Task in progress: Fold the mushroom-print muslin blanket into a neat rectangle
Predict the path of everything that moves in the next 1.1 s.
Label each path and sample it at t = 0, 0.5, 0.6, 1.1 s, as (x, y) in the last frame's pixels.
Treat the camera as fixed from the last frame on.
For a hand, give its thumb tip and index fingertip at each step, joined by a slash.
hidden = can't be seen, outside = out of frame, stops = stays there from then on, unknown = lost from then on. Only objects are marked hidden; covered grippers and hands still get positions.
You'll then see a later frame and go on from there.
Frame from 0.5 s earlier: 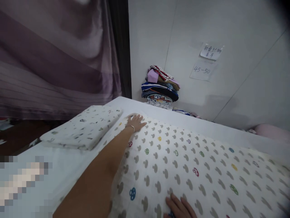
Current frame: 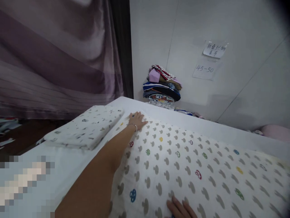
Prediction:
white mushroom-print muslin blanket: (193, 180) (194, 180) (194, 181) (208, 212)
left hand: (148, 121)/(144, 116) (149, 127)/(146, 119) (150, 128)/(147, 121) (158, 174)/(155, 156)

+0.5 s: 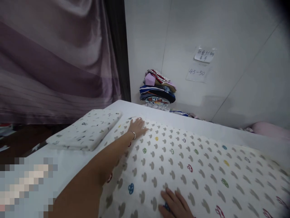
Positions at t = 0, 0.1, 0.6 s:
white mushroom-print muslin blanket: (187, 174) (187, 175) (197, 200)
left hand: (146, 128)/(143, 121) (147, 129)/(144, 123) (153, 171)/(151, 154)

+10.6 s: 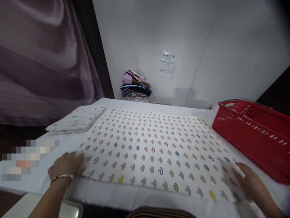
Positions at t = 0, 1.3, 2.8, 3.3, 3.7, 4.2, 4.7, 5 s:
white mushroom-print muslin blanket: (158, 145) (152, 143) (152, 143) (151, 143) (151, 142) (150, 141) (150, 139) (150, 139)
left hand: (85, 152)/(77, 151) (128, 111)/(129, 111) (137, 112)/(137, 111) (137, 111)/(138, 111) (142, 112)/(142, 112) (143, 111)/(143, 112) (155, 116)/(156, 114) (155, 116)/(155, 114)

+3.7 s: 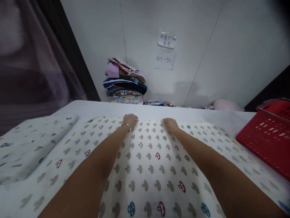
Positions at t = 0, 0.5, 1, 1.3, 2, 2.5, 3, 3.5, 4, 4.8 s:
white mushroom-print muslin blanket: (153, 167) (153, 166) (152, 162) stops
left hand: (137, 120)/(137, 119) (139, 118)/(139, 119) (156, 125)/(156, 121) (156, 125)/(156, 121) (155, 125)/(155, 121) (156, 125)/(155, 121) (154, 121)/(154, 118) (156, 119)/(156, 119) stops
right hand: (165, 122)/(163, 121) (164, 120)/(163, 121) (185, 122)/(183, 121) (191, 122)/(190, 122) (206, 121)/(202, 119) (207, 125)/(204, 125) (205, 122)/(205, 123) (204, 122)/(203, 122) (202, 123)/(202, 124) (202, 121)/(200, 122)

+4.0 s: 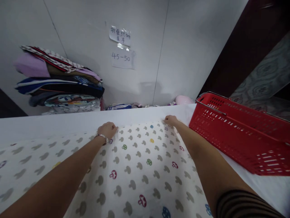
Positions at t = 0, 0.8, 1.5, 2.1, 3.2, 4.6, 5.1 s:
left hand: (117, 127)/(115, 130) (117, 126)/(117, 127) (124, 124)/(121, 127) (126, 124)/(123, 127) (130, 121)/(126, 126) (130, 126)/(132, 124) (132, 127)/(132, 128)
right hand: (165, 121)/(165, 122) (165, 119)/(164, 120) (158, 120)/(157, 121) (153, 122)/(154, 122) (147, 122)/(148, 123) (147, 124)/(146, 124) (148, 124)/(146, 125)

